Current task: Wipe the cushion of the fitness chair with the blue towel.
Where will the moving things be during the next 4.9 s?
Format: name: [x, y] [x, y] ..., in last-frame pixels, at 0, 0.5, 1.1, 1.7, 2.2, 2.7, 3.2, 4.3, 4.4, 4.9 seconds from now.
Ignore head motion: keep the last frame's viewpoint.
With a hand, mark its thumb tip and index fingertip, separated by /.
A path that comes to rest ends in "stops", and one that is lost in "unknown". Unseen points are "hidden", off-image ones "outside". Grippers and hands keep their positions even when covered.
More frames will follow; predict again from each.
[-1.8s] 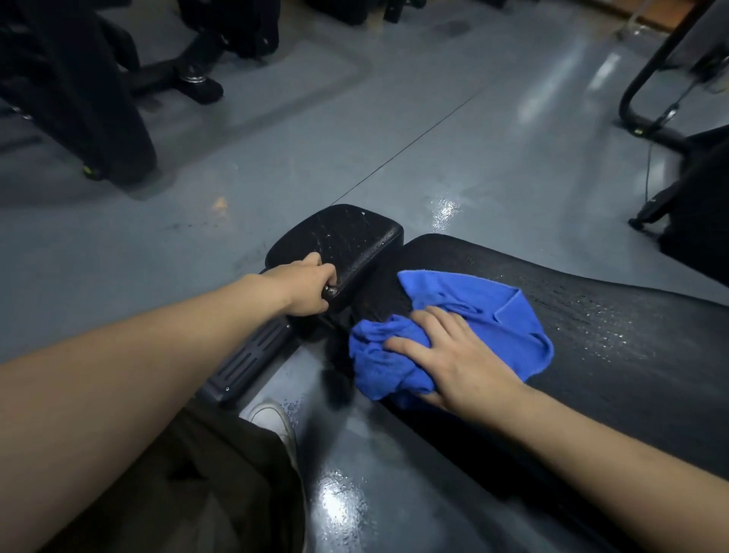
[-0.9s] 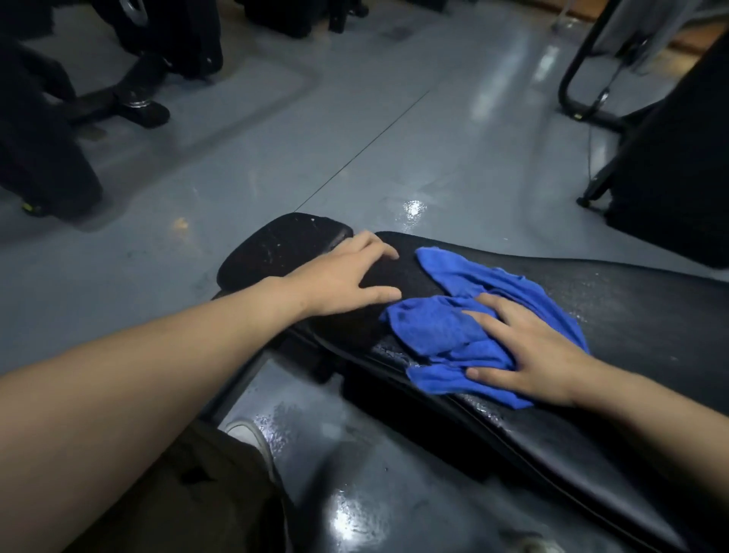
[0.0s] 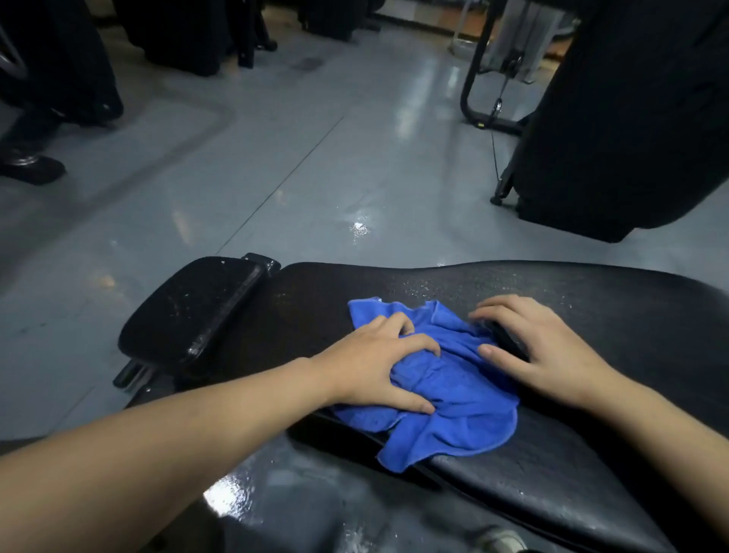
blue towel: [439, 382] [230, 350] [215, 328] [255, 272] [223, 296] [212, 318] [237, 270] [209, 311] [223, 299] [241, 270]
left hand: [431, 409]/[440, 354] [223, 354]/[231, 315] [213, 353]/[220, 314] [262, 277]/[267, 258] [229, 320]/[233, 295] [221, 334]/[228, 306] [249, 262]/[241, 256] [221, 333]/[229, 301] [234, 316]/[244, 284] [258, 261]/[248, 258]
right hand: [479, 346]/[471, 322] [313, 359]/[316, 328] [268, 359]/[289, 332] [265, 357]/[286, 327] [255, 346]/[267, 306] [257, 348]/[268, 305] [256, 342]/[267, 301] stops

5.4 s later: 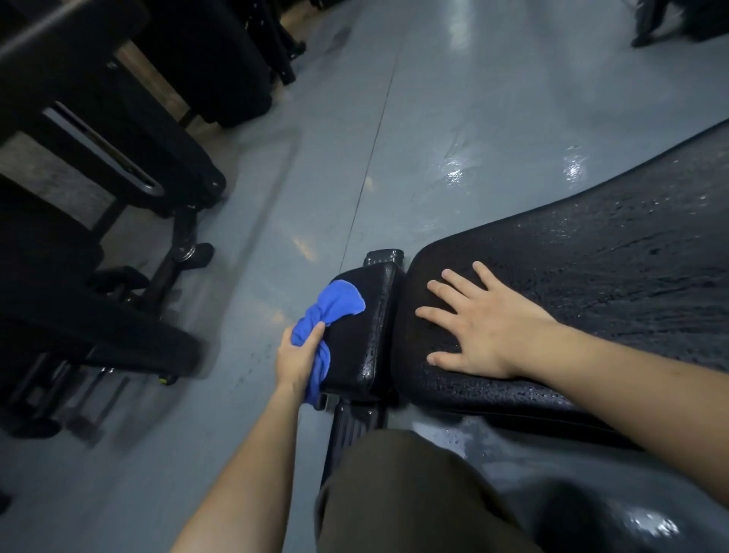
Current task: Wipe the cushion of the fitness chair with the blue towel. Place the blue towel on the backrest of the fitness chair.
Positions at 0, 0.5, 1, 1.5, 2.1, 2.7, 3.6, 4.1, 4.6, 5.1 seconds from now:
blue towel: [322, 323] [322, 337] [332, 347] [367, 335] [368, 294] [362, 343] [690, 310] [633, 307] outside outside
left hand: [324, 325]/[315, 328] [318, 329]/[315, 341] [343, 366]/[327, 352] [385, 336]/[379, 313] [382, 296]/[369, 276] [370, 334]/[361, 315] outside [509, 307]/[506, 252] outside unknown
right hand: [431, 353]/[416, 303] [428, 355]/[414, 303] [424, 355]/[414, 303] [426, 355]/[414, 303] [425, 352]/[414, 302] [444, 359]/[429, 315] outside [665, 401]/[617, 280] outside unknown

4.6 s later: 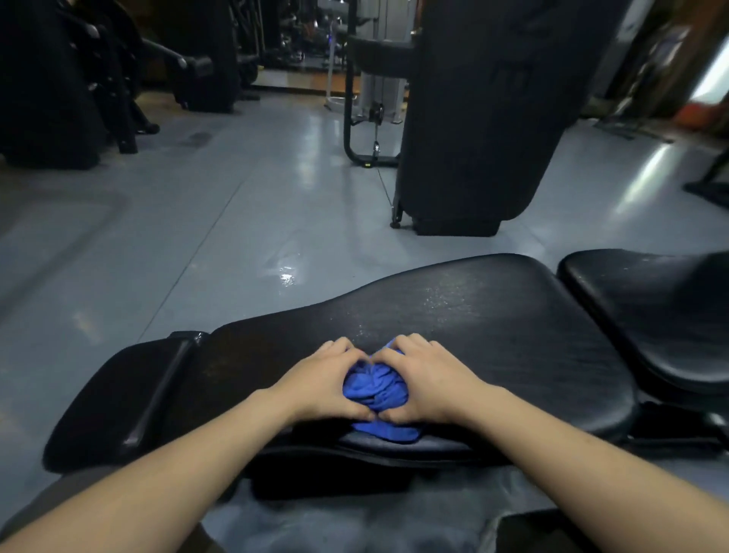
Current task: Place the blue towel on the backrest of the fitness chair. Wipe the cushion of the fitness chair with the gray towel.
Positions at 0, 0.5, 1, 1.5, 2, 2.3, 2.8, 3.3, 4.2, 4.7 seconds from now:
blue towel: [376, 390] [505, 353] outside outside outside outside outside stops
gray towel with scalloped edges: hidden hidden outside outside outside outside hidden outside outside [723, 337]
left hand: [375, 418]/[373, 362] [523, 358]/[533, 336] outside outside outside outside outside outside [668, 256]/[671, 266] [595, 293]/[594, 283]
right hand: [379, 416]/[371, 361] [547, 381]/[540, 315] outside outside outside outside outside outside outside [705, 343]/[681, 310]

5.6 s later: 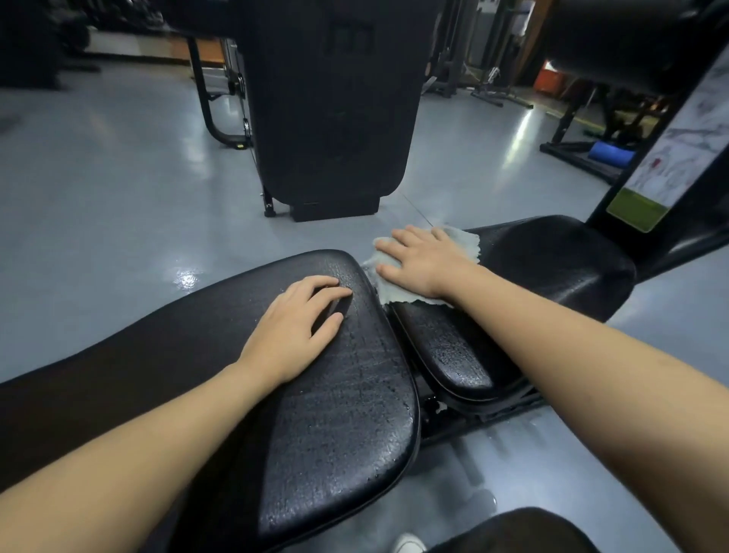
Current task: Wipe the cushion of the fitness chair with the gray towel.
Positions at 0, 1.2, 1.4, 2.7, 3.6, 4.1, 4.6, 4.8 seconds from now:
gray towel with scalloped edges: [421, 266] [423, 273] [442, 310] [503, 339] [565, 264] [432, 264] [539, 255] [541, 256]
right hand: [379, 264]/[379, 240] [379, 272]/[380, 240] [394, 309]/[396, 266] [471, 343]/[473, 292] [529, 245]/[538, 218] [389, 253]/[398, 235] [517, 230]/[521, 218] [503, 230]/[514, 216]

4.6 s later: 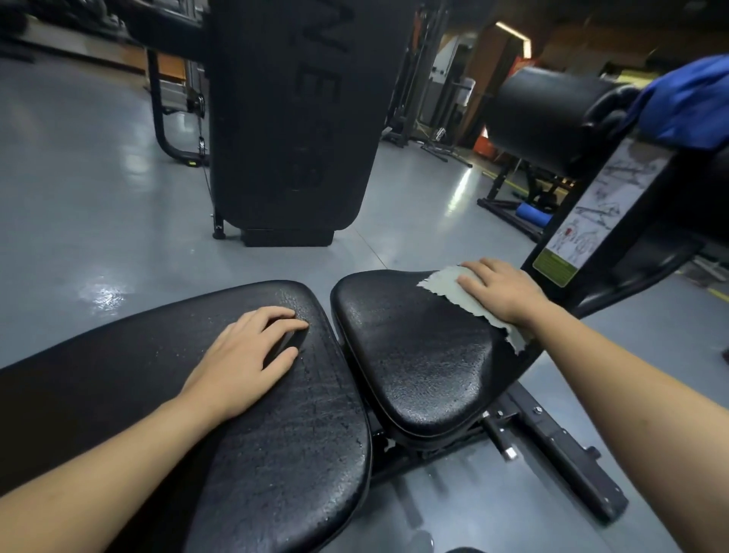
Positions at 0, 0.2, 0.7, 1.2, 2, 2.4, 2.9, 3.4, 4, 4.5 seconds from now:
gray towel with scalloped edges: [478, 299] [480, 300] [381, 303] [431, 387] [417, 325] [433, 378] [381, 331] [428, 388] [500, 308] [438, 319]
right hand: [462, 275]/[464, 264] [450, 274]/[459, 263] [333, 297]/[342, 273] [398, 410]/[394, 356] [376, 318]/[381, 284] [398, 387]/[388, 334] [339, 321]/[323, 304] [391, 411]/[391, 352] [479, 281]/[488, 262] [398, 315]/[395, 282]

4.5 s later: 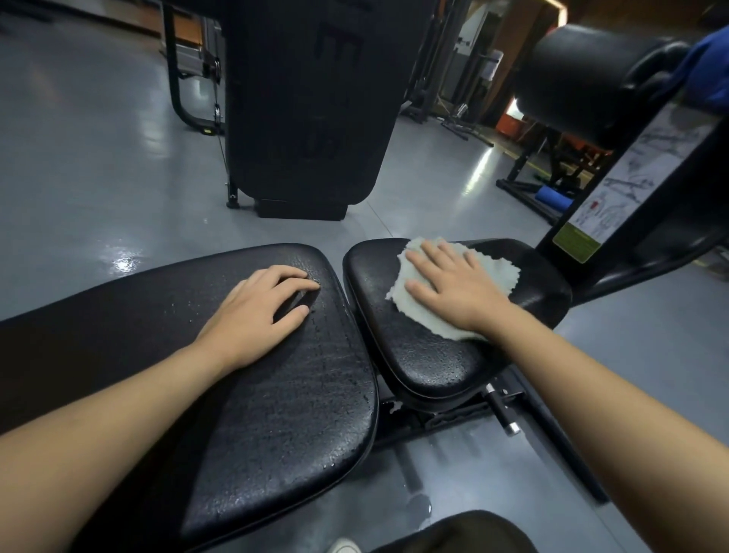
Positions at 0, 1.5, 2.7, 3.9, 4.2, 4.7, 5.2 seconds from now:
gray towel with scalloped edges: [451, 287] [311, 334] [309, 349] [199, 468] [245, 456] [275, 443] [219, 480]
left hand: [305, 305]/[318, 284] [187, 313]/[195, 293] [95, 356]/[115, 325] stops
right hand: [411, 280]/[409, 249] [280, 360]/[262, 315] [285, 378]/[282, 327] outside/[134, 460] outside/[191, 443] outside/[234, 413] [254, 549]/[184, 452]

